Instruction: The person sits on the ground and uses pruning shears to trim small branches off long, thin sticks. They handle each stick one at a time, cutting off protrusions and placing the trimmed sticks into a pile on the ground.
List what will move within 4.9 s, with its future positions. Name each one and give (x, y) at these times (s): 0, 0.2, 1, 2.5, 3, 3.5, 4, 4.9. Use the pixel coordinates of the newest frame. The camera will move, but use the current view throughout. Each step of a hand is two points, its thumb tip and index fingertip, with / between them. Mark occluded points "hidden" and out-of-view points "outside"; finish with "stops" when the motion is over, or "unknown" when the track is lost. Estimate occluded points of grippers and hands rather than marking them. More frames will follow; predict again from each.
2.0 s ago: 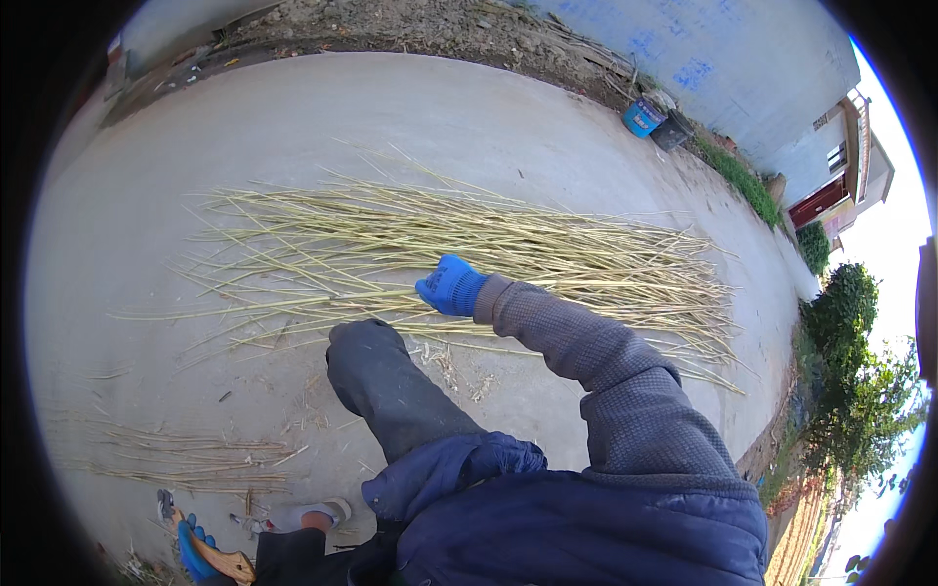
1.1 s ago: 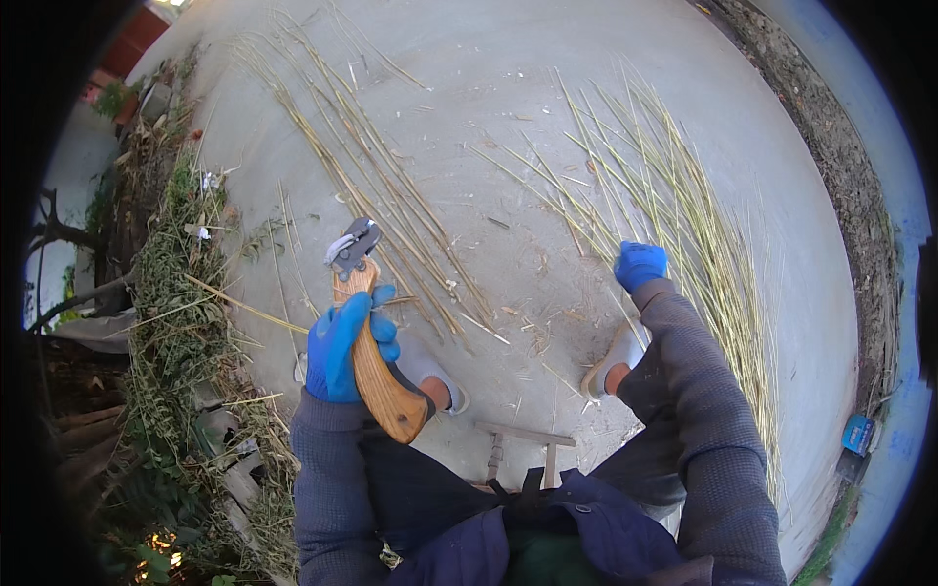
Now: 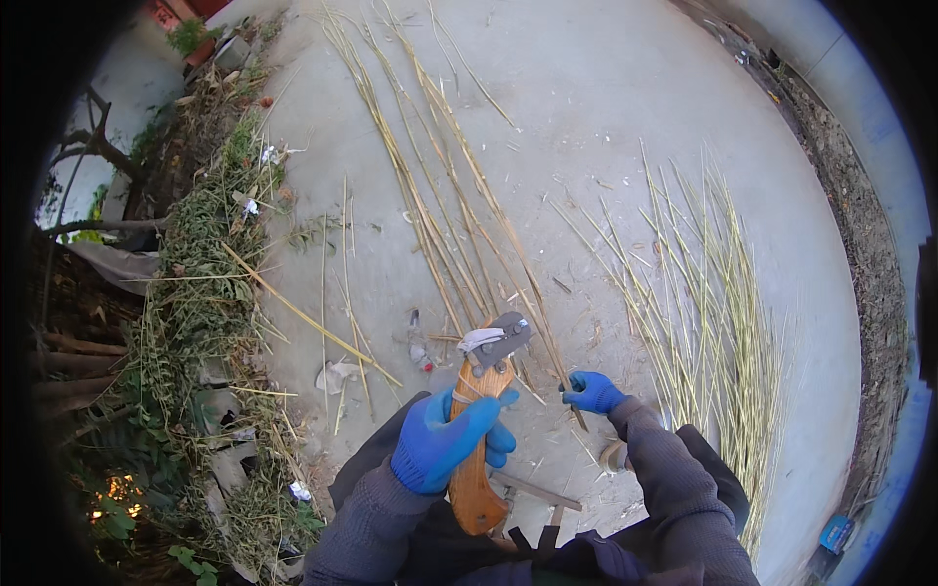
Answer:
wooden-handled pruning tool: (478, 418) (491, 420) (461, 409) (511, 580) outside outside outside outside
long thin bamboo stick: (491, 205) (492, 218) (455, 243) (661, 310) (724, 270) (716, 319) (740, 348) (738, 338)
left hand: (489, 405)/(501, 400) (503, 397)/(515, 389) (465, 379)/(482, 360) (524, 578)/(530, 560) outside outside outside outside
right hand: (562, 397)/(563, 391) (574, 427)/(567, 414) (598, 427)/(585, 428) (665, 530)/(632, 521) (735, 467)/(710, 451) (686, 478)/(683, 456) (717, 498)/(706, 469) (713, 476)/(713, 463)

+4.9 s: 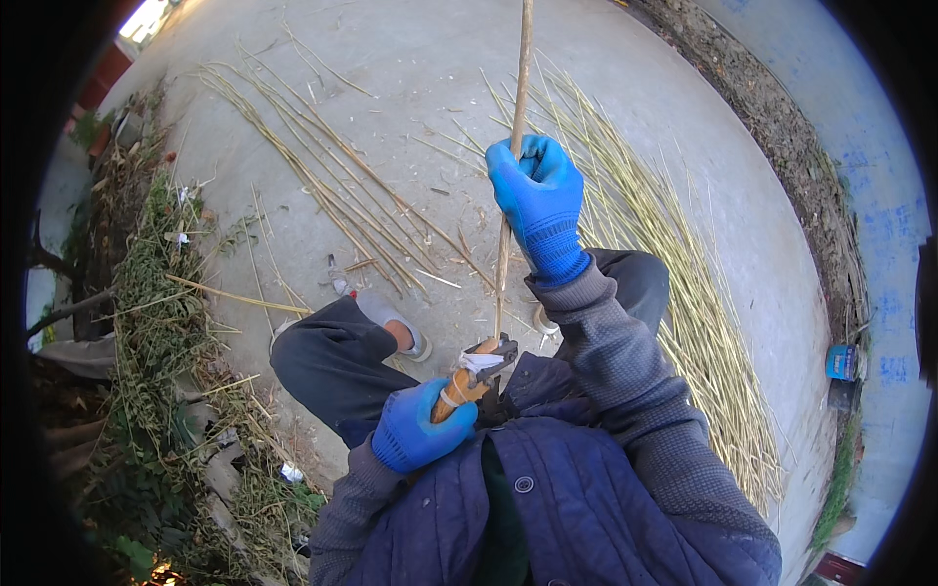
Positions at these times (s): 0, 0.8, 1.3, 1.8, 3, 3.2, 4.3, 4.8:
wooden-handled pruning tool: (456, 396) (460, 383) (463, 398) (462, 401) (474, 400) (468, 378) (510, 301) (415, 179)
long thin bamboo stick: (520, 110) (540, 107) (541, 134) (548, 109) (580, 127) (583, 113) (538, 79) (455, 152)
left hand: (471, 411)/(461, 392) (473, 399)/(461, 384) (477, 413)/(465, 390) (474, 416)/(461, 394) (483, 419)/(471, 396) (482, 392)/(478, 385) (532, 293)/(528, 288) (420, 135)/(431, 141)
right hand: (496, 150)/(510, 158) (505, 164)/(515, 171) (510, 220)/(509, 214) (547, 97)/(514, 110) (588, 130)/(546, 140) (586, 135)/(550, 155) (543, 294)/(543, 278) (618, 395)/(614, 376)

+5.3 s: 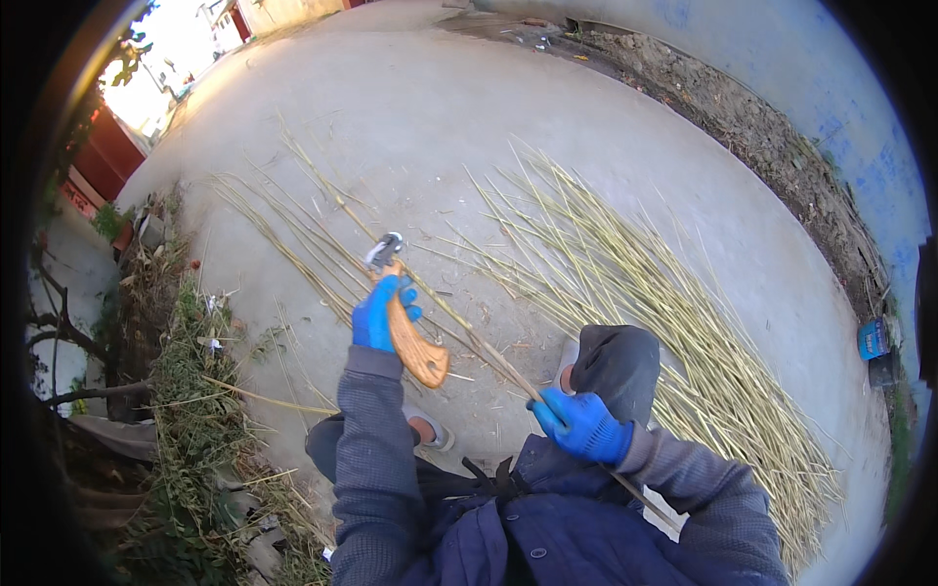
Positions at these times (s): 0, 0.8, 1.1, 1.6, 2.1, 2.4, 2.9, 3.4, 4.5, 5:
wooden-handled pruning tool: (402, 312) (368, 325) (347, 319) (356, 332) (409, 352) (325, 353) (233, 374) (272, 377) (352, 355) (368, 357)
long thin bamboo stick: (462, 325) (445, 346) (467, 359) (473, 369) (494, 360) (502, 392) (633, 286) (669, 343) hidden hidden
left hand: (391, 280)/(398, 277) (355, 295)/(365, 290) (336, 289)/(342, 284) (341, 303)/(347, 297) (395, 322)/(404, 316) (307, 332)/(314, 326) (217, 359)/(223, 354) (305, 356)/(310, 355) (344, 327)/(352, 327) (370, 345)/(385, 351)
right hand: (538, 415)/(548, 411) (547, 438)/(547, 426) (626, 464)/(614, 444) (566, 445)/(564, 436) (527, 392)/(522, 377) (609, 442)/(608, 431) (742, 407)/(741, 397) (672, 347)/(681, 349) (605, 286)/(613, 278) (489, 363)/(496, 358)

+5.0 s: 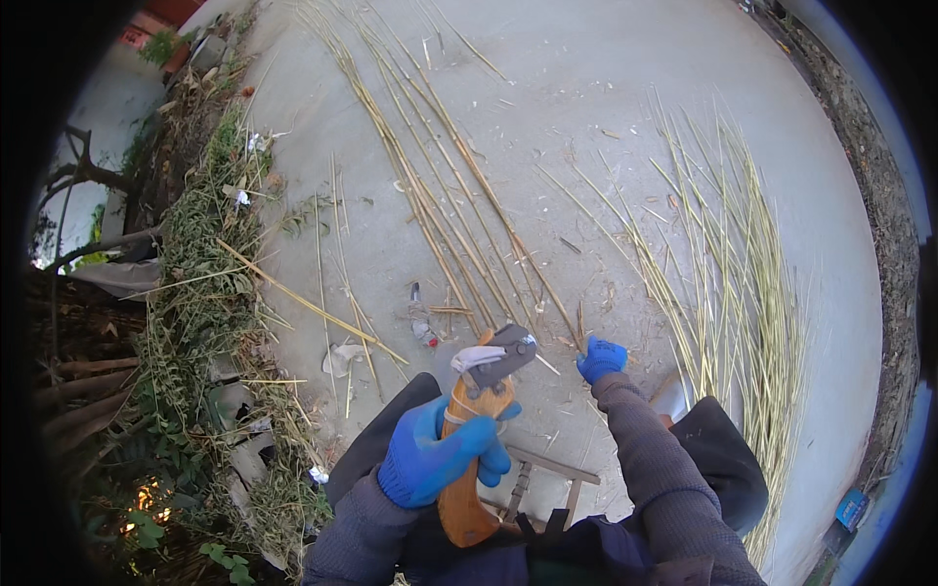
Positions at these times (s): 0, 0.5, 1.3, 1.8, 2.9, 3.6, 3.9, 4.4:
wooden-handled pruning tool: (472, 432) (486, 425) (479, 440) outside outside outside (571, 575) (610, 515)
long thin brownish bamboo stick: (481, 179) (479, 171) (561, 211) (636, 104) (762, 201) (741, 83) (687, 104) (585, 154)
left hand: (485, 424)/(500, 416) (500, 428)/(509, 421) (500, 419)/(505, 397) outside outside outside/(543, 578) outside/(613, 546) (642, 518)/(641, 476)
right hand: (582, 355)/(592, 351) (581, 350)/(586, 345) (669, 534)/(648, 523) (735, 538)/(690, 498) outside/(693, 580) unknown

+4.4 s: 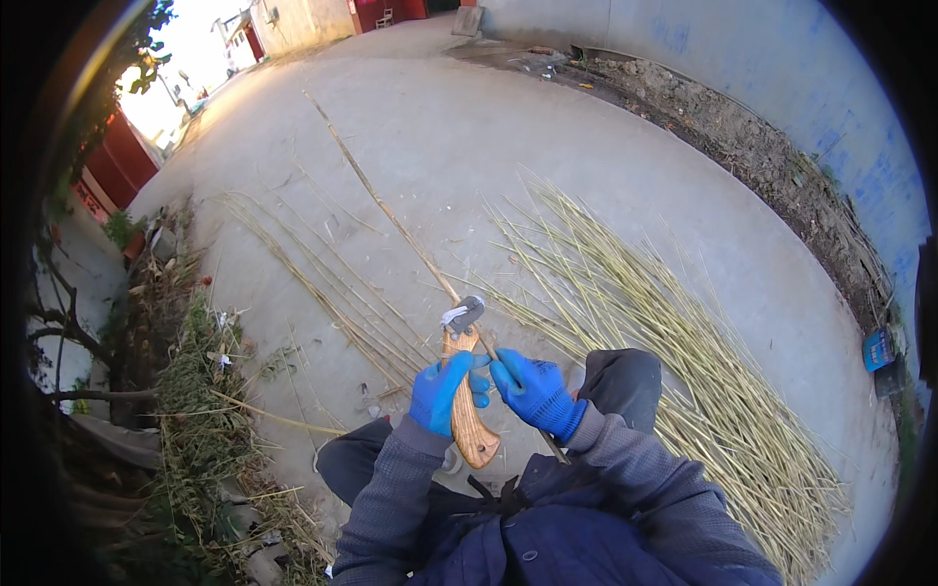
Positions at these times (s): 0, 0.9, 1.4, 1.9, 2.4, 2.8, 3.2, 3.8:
wooden-handled pruning tool: (463, 381) (434, 372) (399, 349) (375, 355) (420, 380) (316, 362) (452, 393) (265, 360)
long thin brownish bamboo stick: (418, 252) (426, 319) (469, 354) (476, 391) (477, 371) (463, 421) (488, 374) (528, 425)
left hand: (467, 359)/(476, 358) (426, 347)/(434, 344) (387, 322)/(395, 319) (366, 334)/(372, 329) (412, 354)/(419, 351) (308, 338)/(313, 335) (445, 367)/(454, 366) (250, 342)/(252, 340)
right hand: (496, 369)/(498, 356) (480, 386)/(489, 380) (599, 461)/(589, 449) (573, 455)/(567, 453) (525, 404)/(517, 401) (635, 492)/(630, 482) (570, 440)/(572, 434) (760, 488)/(761, 490)

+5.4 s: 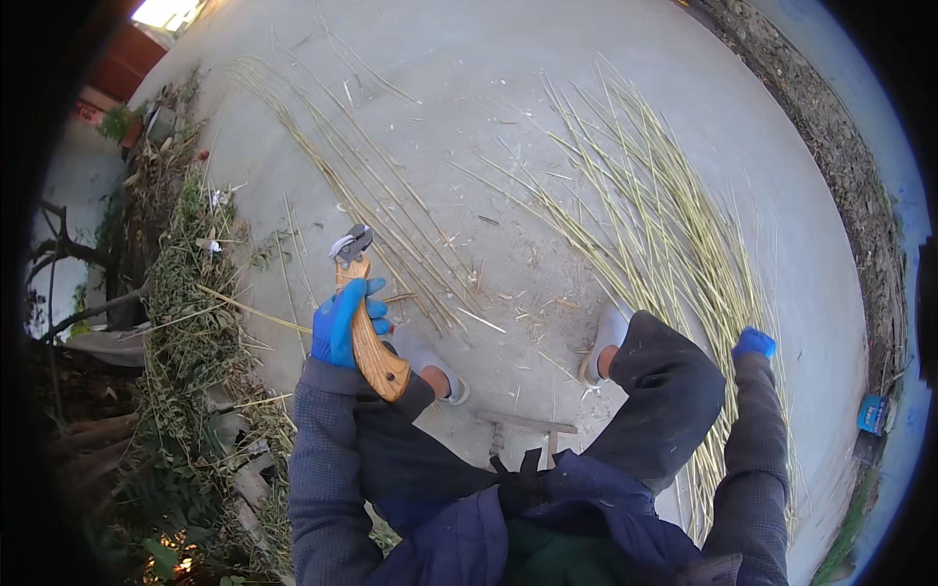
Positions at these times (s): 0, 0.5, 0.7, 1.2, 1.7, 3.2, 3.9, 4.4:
wooden-handled pruning tool: (362, 315) (347, 328) (340, 327) (341, 326) (345, 328) (477, 488) (465, 488) (493, 425)
long thin tan bamboo stick: (393, 173) (393, 173) (393, 173) (396, 172) (362, 179) (553, 152) (571, 197) (487, 174)
left hand: (358, 284)/(374, 285) (346, 323)/(368, 322) (344, 327)/(363, 328) (336, 319)/(363, 325) (334, 303)/(360, 302) (496, 500)/(494, 487) (480, 496)/(480, 484) (497, 405)/(502, 389)
right hand: (741, 347)/(745, 339) (488, 269)/(498, 264) (470, 267)/(481, 260) (501, 308)/(506, 304) (469, 281)/(464, 298) (516, 344)/(526, 344) (545, 359)/(510, 335) (534, 424)/(529, 404)

